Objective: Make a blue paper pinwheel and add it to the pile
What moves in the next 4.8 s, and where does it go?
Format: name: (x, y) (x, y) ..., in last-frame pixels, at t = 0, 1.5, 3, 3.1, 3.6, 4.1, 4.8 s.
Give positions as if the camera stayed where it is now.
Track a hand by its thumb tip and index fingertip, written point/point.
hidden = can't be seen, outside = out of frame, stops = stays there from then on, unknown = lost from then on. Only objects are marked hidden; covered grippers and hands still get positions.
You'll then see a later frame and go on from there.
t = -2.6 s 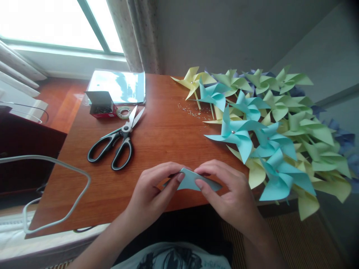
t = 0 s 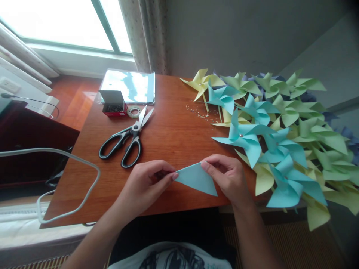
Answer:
light blue paper sheet: (197, 178) hidden (165, 120) (162, 120) (160, 120) stops
black-handled scissors: (133, 134) (158, 140) (197, 130) (193, 130) (192, 132) stops
right hand: (202, 163)/(201, 168) (170, 165)/(168, 159) (198, 143)/(202, 140) (198, 144)/(200, 142) (194, 148)/(199, 142) (192, 150)/(198, 142) (187, 155)/(198, 141)

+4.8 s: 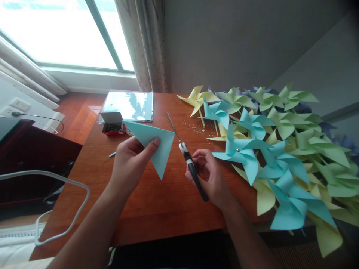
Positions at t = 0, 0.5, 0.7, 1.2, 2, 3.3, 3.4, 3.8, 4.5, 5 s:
black-handled scissors: (187, 155) (187, 155) (187, 156) (187, 155) (188, 155) (188, 154) (188, 154) (189, 154) (191, 152) (203, 146)
left hand: (160, 141)/(158, 143) (160, 141)/(157, 142) (161, 141)/(158, 142) (161, 141)/(159, 142) (162, 142)/(158, 147) (162, 142)/(157, 148) stops
right hand: (183, 175)/(194, 161) (182, 177)/(193, 160) (182, 177)/(193, 160) (182, 177)/(192, 160) (183, 177)/(193, 160) (183, 175)/(193, 160) (183, 174)/(193, 160) (183, 174)/(193, 160) (185, 172)/(195, 158) (199, 160)/(204, 152)

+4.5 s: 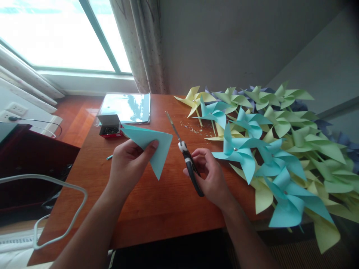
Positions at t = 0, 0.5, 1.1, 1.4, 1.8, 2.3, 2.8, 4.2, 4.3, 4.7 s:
light blue paper sheet: (153, 143) (152, 142) (133, 139) (134, 141) (134, 142) (141, 142) (140, 144) (149, 146) (150, 146) (160, 151)
black-handled scissors: (186, 153) (197, 147) (176, 153) (173, 157) (171, 157) (167, 157) (154, 168) (101, 171) stops
left hand: (157, 144)/(153, 152) (157, 143)/(152, 150) (139, 137)/(137, 136) (139, 139)/(139, 138) (140, 140)/(140, 140) (146, 141)/(145, 141) (145, 141)/(144, 141) (156, 145)/(153, 148) (157, 146)/(154, 150) (167, 153)/(165, 152)
right hand: (182, 173)/(192, 159) (196, 160)/(201, 152) (183, 164)/(185, 154) (182, 167)/(183, 152) (182, 169)/(181, 152) (176, 171)/(178, 158) (162, 183)/(160, 178) (185, 150)/(187, 140) (193, 140)/(189, 132) (199, 130)/(197, 129)

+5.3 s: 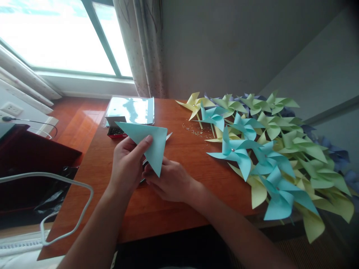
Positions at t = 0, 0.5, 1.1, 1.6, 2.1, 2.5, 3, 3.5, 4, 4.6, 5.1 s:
light blue paper sheet: (149, 141) (157, 145) (170, 151) (174, 151) (187, 155) (190, 156) (194, 156) (194, 155) (195, 156) (203, 158) (190, 158)
black-handled scissors: (146, 166) (179, 163) (198, 169) (203, 189) stops
left hand: (154, 138)/(151, 142) (162, 143)/(161, 143) (177, 151)/(175, 153) (184, 161)/(186, 150) (183, 161)/(185, 143) (184, 163)/(185, 146) (183, 166)/(186, 145) (178, 159)/(169, 129) (181, 163)/(189, 151) (180, 156)/(186, 155) (178, 154)/(179, 147)
right hand: (147, 180)/(146, 178) (193, 179)/(194, 177) (202, 173)/(204, 157) (177, 167)/(186, 140) (194, 162)/(199, 139) (201, 161)/(201, 141) (207, 161)/(204, 144) (202, 164)/(209, 142) (205, 164)/(210, 144) (210, 163)/(209, 152) (206, 167)/(205, 162)

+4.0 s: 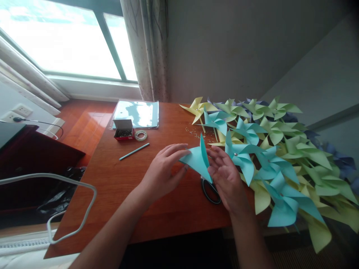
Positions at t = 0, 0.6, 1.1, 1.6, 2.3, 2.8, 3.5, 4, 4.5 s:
light blue paper sheet: (200, 159) (207, 161) (194, 161) (192, 165) (193, 160) (197, 163) (182, 139) (175, 136) (164, 128)
black-handled scissors: (208, 189) (208, 189) (208, 189) (208, 189) (208, 189) (208, 189) (205, 173) (205, 173) (214, 171)
left hand: (185, 166)/(194, 154) (185, 159)/(190, 158) (183, 157)/(184, 150) (179, 155)/(182, 153) (178, 151)/(179, 154) (175, 149)/(175, 153) (174, 155)/(174, 149) (180, 159)/(173, 156) (174, 149)/(172, 151)
right hand: (210, 167)/(214, 147) (214, 166)/(213, 155) (210, 171)/(209, 165) (212, 173)/(208, 161) (214, 167)/(214, 160) (219, 164)/(220, 154) (217, 174)/(214, 168) (213, 188)/(213, 176) (222, 194)/(210, 187)

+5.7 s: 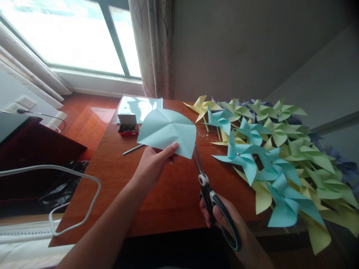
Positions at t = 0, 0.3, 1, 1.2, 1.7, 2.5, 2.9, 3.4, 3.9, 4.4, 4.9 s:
light blue paper sheet: (169, 131) (168, 131) (174, 136) stops
left hand: (180, 145)/(177, 151) (180, 145)/(176, 152) (185, 149)/(181, 157) stops

